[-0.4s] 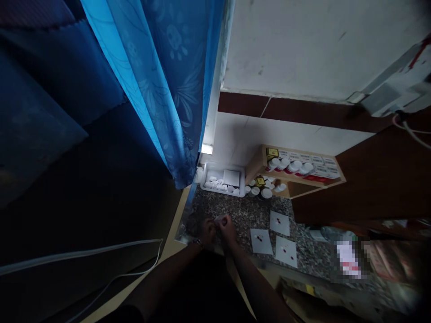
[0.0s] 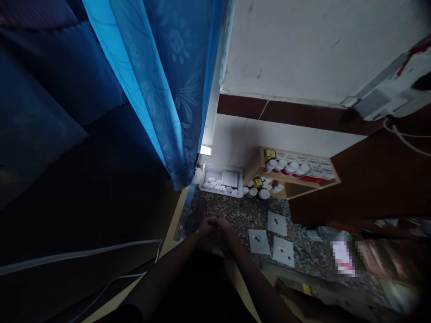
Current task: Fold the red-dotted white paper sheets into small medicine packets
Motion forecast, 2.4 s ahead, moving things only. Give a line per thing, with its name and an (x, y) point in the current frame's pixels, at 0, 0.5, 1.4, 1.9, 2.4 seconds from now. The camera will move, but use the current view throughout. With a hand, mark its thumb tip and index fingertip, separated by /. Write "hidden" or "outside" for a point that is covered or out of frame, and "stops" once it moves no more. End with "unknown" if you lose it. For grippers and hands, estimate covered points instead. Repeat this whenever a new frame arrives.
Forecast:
right hand: (217, 228)/(213, 223) (218, 228)/(215, 221) (220, 220)/(220, 222) stops

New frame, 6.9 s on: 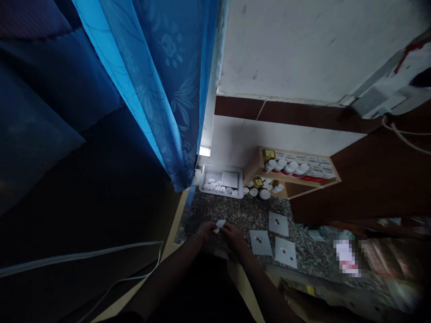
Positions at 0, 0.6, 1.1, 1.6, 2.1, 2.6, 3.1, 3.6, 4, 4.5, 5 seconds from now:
left hand: (219, 225)/(218, 225) (221, 225)/(220, 225) (221, 219)/(221, 220) (224, 222)/(222, 221) (223, 218)/(221, 222) (222, 218)/(221, 221) (223, 221)/(222, 221) (223, 225)/(221, 218) (219, 226)/(221, 228) (220, 223)/(220, 228) (221, 222)/(221, 227)
right hand: (222, 232)/(219, 230) (223, 231)/(220, 231) (224, 225)/(222, 227) (223, 221)/(223, 224) (224, 219)/(223, 224) (222, 220)/(222, 226) (222, 221)/(223, 221) (223, 227)/(221, 227) (224, 227)/(222, 227) (225, 223)/(223, 223) (223, 226)/(222, 227)

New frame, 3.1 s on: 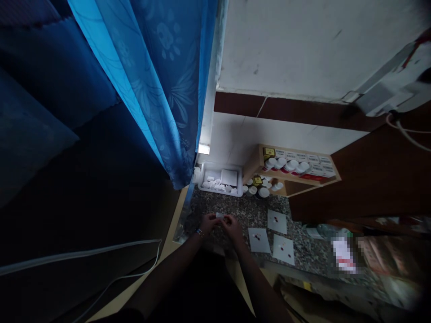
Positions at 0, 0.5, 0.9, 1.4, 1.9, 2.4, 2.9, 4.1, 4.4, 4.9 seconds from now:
left hand: (222, 219)/(221, 219) (221, 223)/(220, 217) (218, 224)/(220, 226) (219, 221)/(219, 226) (220, 221)/(220, 225) (221, 223)/(223, 222) (218, 228)/(219, 229) (221, 218)/(218, 216) (221, 218)/(217, 221) (219, 214)/(217, 222)
right hand: (221, 220)/(222, 219) (222, 225)/(220, 225) (222, 225)/(221, 225) (224, 221)/(222, 222) (222, 224)/(221, 225) (222, 227)/(220, 226) (223, 229)/(219, 227) (222, 221)/(221, 220) (219, 221)/(220, 217) (222, 217)/(221, 222)

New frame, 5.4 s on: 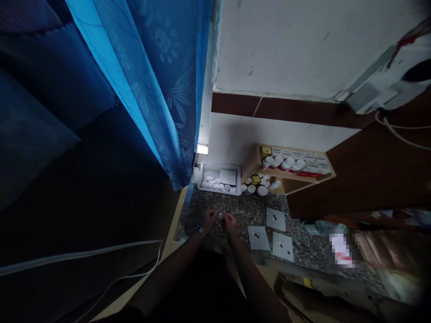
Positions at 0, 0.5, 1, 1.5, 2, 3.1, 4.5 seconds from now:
white paper packet: (221, 216) (219, 216) (221, 214) (217, 211) (210, 178) hidden hidden
red-dotted white paper sheet: (258, 238) (258, 238) (258, 238) (258, 238) (258, 238) (259, 237) (214, 220)
left hand: (220, 211)/(216, 220) (216, 207)/(216, 218) (221, 210)/(218, 218) (220, 212)/(218, 213) (208, 182)/(209, 182) (207, 222)/(210, 222) (212, 237)/(214, 231)

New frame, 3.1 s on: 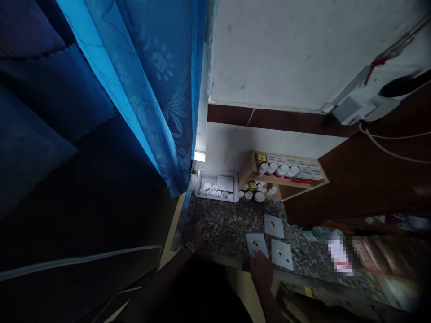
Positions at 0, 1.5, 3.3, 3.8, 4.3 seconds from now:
red-dotted white paper sheet: (257, 245) (212, 229) (213, 229) (214, 224) (214, 223)
left hand: (204, 231)/(208, 231) (209, 246)/(212, 240) (212, 237)/(211, 238) (209, 228)/(210, 231) (209, 225)/(210, 225)
right hand: (253, 256)/(254, 253) (210, 240)/(208, 232) (222, 241)/(218, 233) (221, 230)/(220, 231) (220, 225)/(221, 227)

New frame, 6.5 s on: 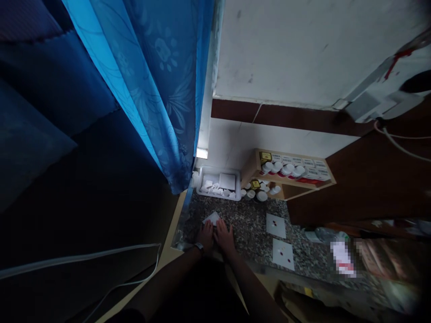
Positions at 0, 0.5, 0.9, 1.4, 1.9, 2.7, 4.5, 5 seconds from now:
left hand: (214, 237)/(213, 224) (217, 236)/(219, 226) (212, 240)/(217, 233) (219, 240)/(217, 240) (219, 243)/(219, 242) (217, 239)/(216, 239) stops

